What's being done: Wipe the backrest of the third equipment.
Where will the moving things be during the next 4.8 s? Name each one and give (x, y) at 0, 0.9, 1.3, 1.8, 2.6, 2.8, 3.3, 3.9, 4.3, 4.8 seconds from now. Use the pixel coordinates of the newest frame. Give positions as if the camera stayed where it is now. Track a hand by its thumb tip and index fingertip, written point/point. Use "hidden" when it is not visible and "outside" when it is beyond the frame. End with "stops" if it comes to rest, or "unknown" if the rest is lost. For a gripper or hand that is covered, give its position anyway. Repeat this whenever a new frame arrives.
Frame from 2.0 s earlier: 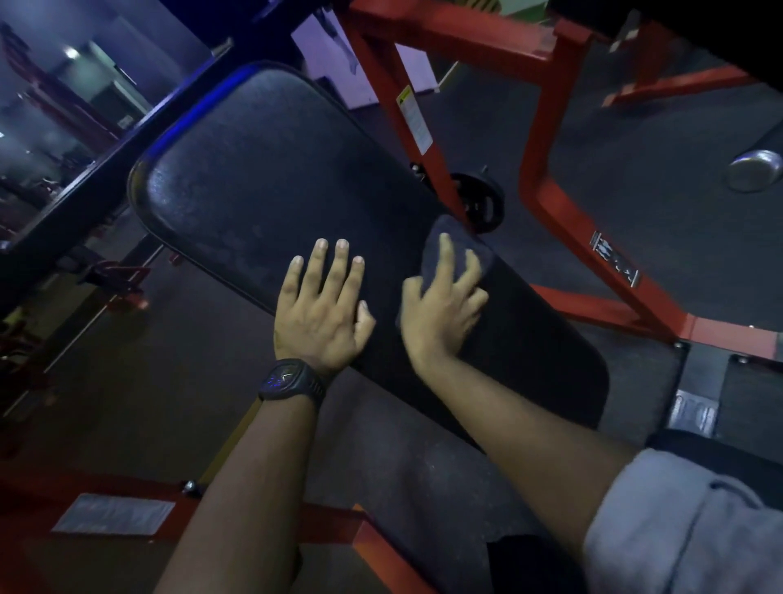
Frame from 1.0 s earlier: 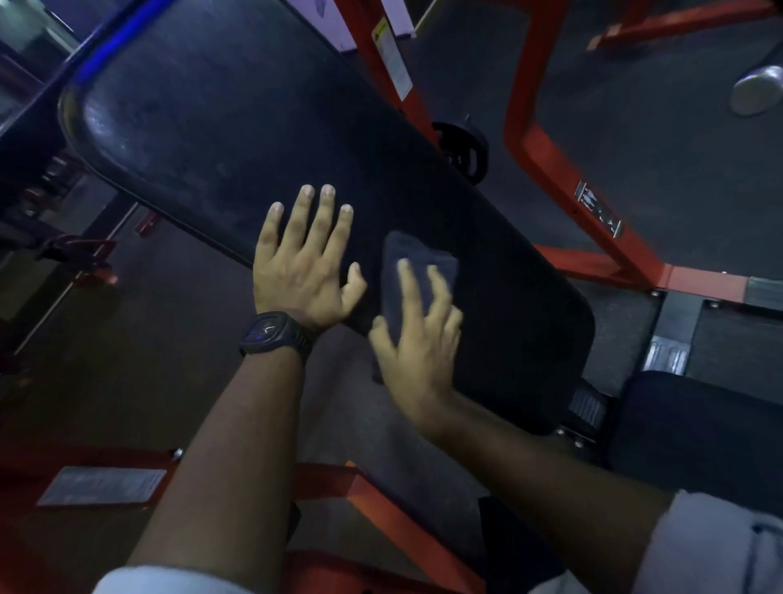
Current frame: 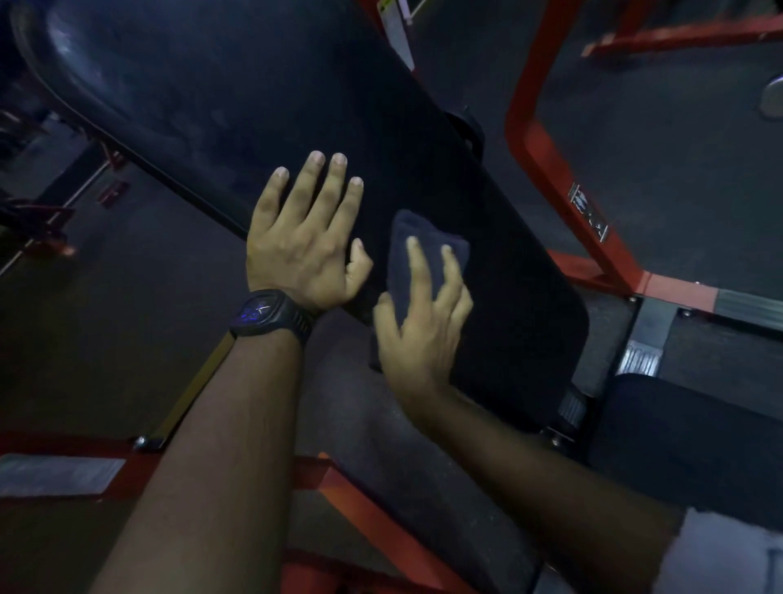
dark blue-gray cleaning cloth: (418, 284) (487, 283) (454, 233) (433, 165) (492, 217) (470, 216) (461, 270) (471, 306) (449, 304) (492, 252)
left hand: (353, 231)/(346, 172) (354, 233)/(348, 174) (353, 232)/(347, 173) (351, 233)/(347, 172) (375, 240)/(363, 175) (380, 238)/(376, 180) (383, 243)/(381, 187) stops
right hand: (385, 297)/(410, 242) (445, 277)/(485, 237) (431, 232)/(454, 185) (408, 160)/(436, 109) (480, 205)/(519, 177) (450, 225)/(469, 171) (419, 277)/(451, 228) (430, 311)/(461, 266) (439, 311)/(459, 264) (468, 244)/(508, 215)

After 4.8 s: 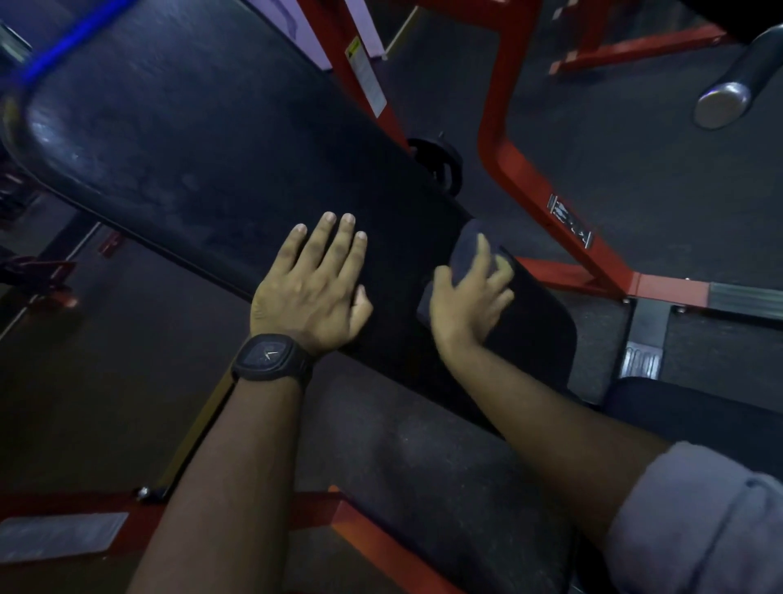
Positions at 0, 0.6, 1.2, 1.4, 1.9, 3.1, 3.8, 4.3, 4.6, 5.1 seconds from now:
dark blue-gray cleaning cloth: (465, 274) (443, 217) (459, 247) (440, 278) (460, 312) (429, 334) (479, 299) (451, 254) (451, 241) (470, 262)
left hand: (355, 276)/(350, 225) (374, 289)/(355, 227) (379, 292)/(369, 236) (380, 291)/(370, 235) (379, 292)/(370, 236) (386, 299)/(373, 242) (402, 299)/(387, 244) stops
right hand: (441, 269)/(477, 238) (426, 217)/(454, 175) (442, 248)/(470, 207) (417, 294)/(425, 237) (433, 305)/(470, 272) (422, 326)/(450, 283) (459, 298)/(493, 259) (429, 257)/(446, 211) (432, 242)/(449, 195) (465, 261)/(485, 219)

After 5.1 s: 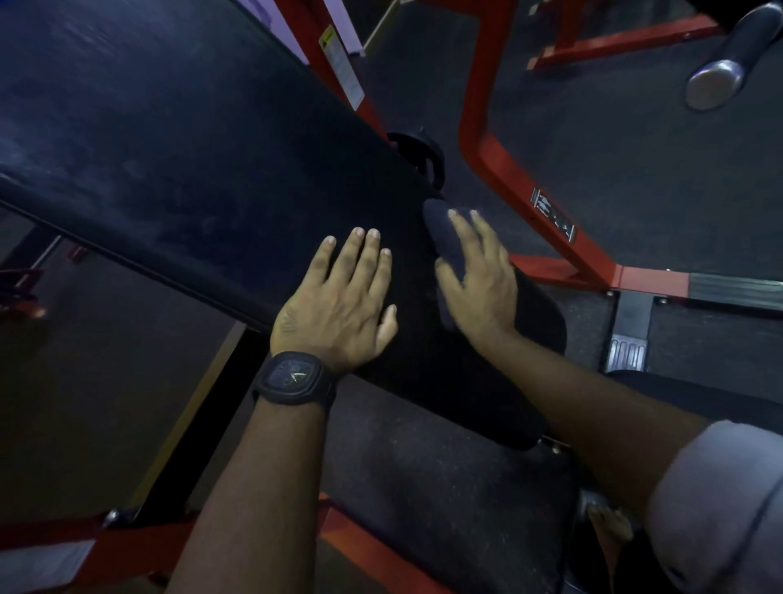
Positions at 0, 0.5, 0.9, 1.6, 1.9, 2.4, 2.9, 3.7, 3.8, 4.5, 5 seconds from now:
dark blue-gray cleaning cloth: (456, 257) (452, 310) (429, 333) (465, 336) (471, 336) (456, 285) (487, 257) (467, 331) (490, 350) (495, 335) (482, 280)
left hand: (386, 298)/(370, 241) (385, 302)/(370, 245) (385, 308)/(371, 251) (403, 317)/(386, 248) (411, 314)/(401, 253) (417, 315)/(405, 252) (417, 317)/(407, 258) (419, 319)/(411, 262) (419, 319)/(411, 263) (426, 324)/(416, 260) (441, 323)/(434, 263)
right hand: (451, 256)/(471, 211) (426, 310)/(462, 268) (412, 358)/(421, 309) (444, 343)/(477, 303) (447, 342)/(479, 297) (438, 294)/(455, 246) (475, 250)/(503, 218) (443, 340)/(467, 298) (457, 346)/(492, 317) (465, 340)/(498, 304) (474, 282)/(499, 242)

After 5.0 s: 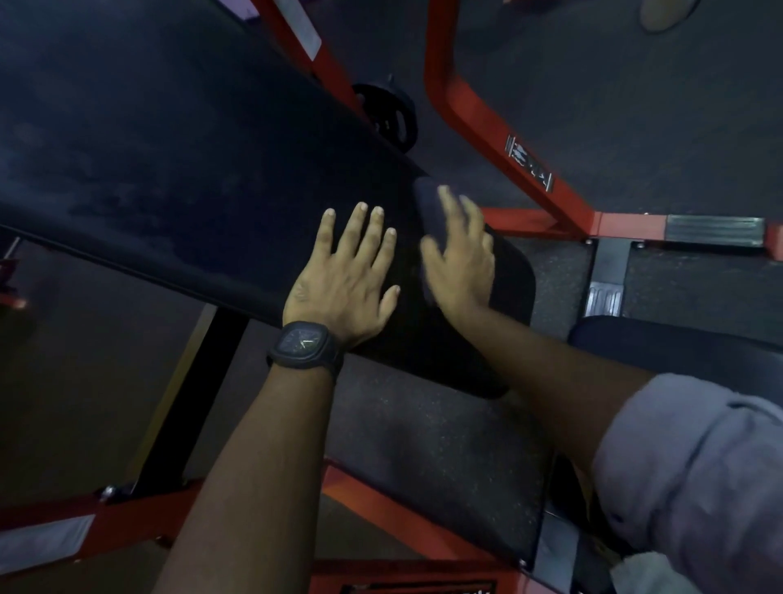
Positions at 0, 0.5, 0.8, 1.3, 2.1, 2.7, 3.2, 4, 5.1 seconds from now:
dark blue-gray cleaning cloth: (443, 235) (449, 241) (447, 272) (452, 321) (474, 309) (450, 246) (464, 235) (459, 266) (464, 318)
left hand: (399, 282)/(389, 220) (402, 284)/(392, 221) (401, 283)/(391, 221) (400, 283)/(391, 222) (401, 284)/(394, 225) (402, 283)/(395, 224) (402, 284)/(396, 224) (403, 283)/(396, 225) (410, 298)/(405, 244)
right hand: (434, 238)/(458, 194) (431, 259)/(438, 212) (427, 294)/(437, 249) (428, 317)/(464, 289) (453, 314)/(474, 275) (438, 261)/(446, 213) (441, 232)/(463, 191) (450, 275)/(467, 231) (448, 306)/(484, 284)

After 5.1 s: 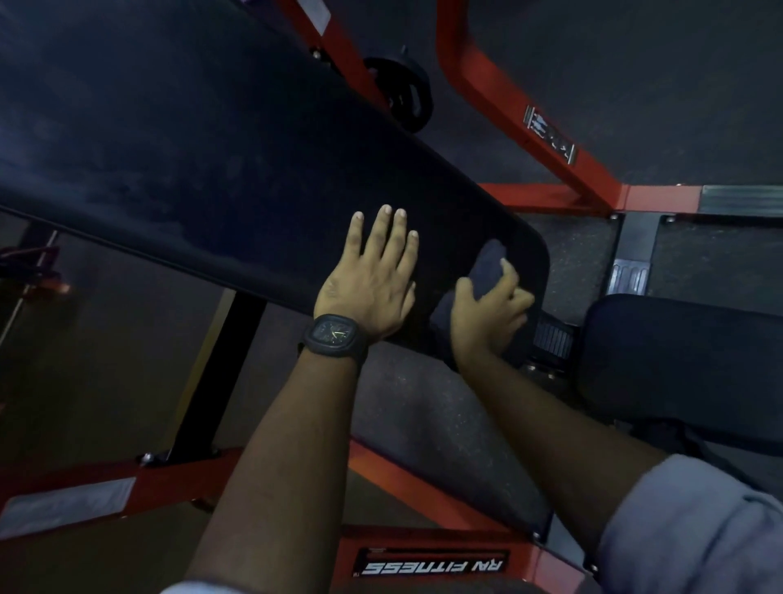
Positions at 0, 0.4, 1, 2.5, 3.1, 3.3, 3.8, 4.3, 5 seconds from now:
dark blue-gray cleaning cloth: (472, 298) (469, 305) (479, 298) (488, 237) (511, 244) (511, 250) (511, 306) (472, 314) (500, 331)
left hand: (415, 278)/(409, 224) (423, 282)/(410, 225) (425, 283)/(414, 225) (425, 283)/(419, 225) (425, 284)/(419, 226) (425, 285)/(419, 227) (427, 286)/(421, 227) (438, 290)/(421, 229) (447, 292)/(435, 233)
right hand: (455, 286)/(493, 263) (444, 305)/(480, 272) (456, 302)/(493, 262) (481, 238)/(499, 194) (500, 250)/(520, 211) (495, 258)/(522, 226) (491, 306)/(524, 279) (445, 329)/(467, 287) (479, 336)/(506, 286)

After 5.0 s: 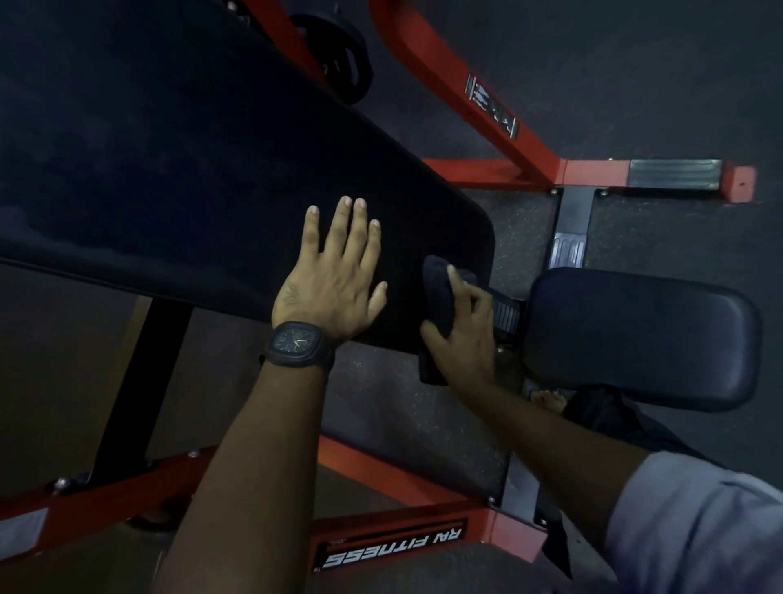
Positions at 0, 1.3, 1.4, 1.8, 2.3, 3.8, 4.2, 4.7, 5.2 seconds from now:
dark blue-gray cleaning cloth: (447, 315) (452, 219) (468, 215) (460, 212) (482, 244) (437, 320) (404, 285) (446, 204) (480, 286)
right hand: (426, 321)/(451, 267) (452, 215)/(477, 179) (457, 208)/(485, 184) (453, 215)/(472, 178) (472, 237)/(500, 208) (410, 318)/(438, 278) (383, 283)/(396, 241) (423, 201)/(441, 164) (470, 280)/(498, 256)

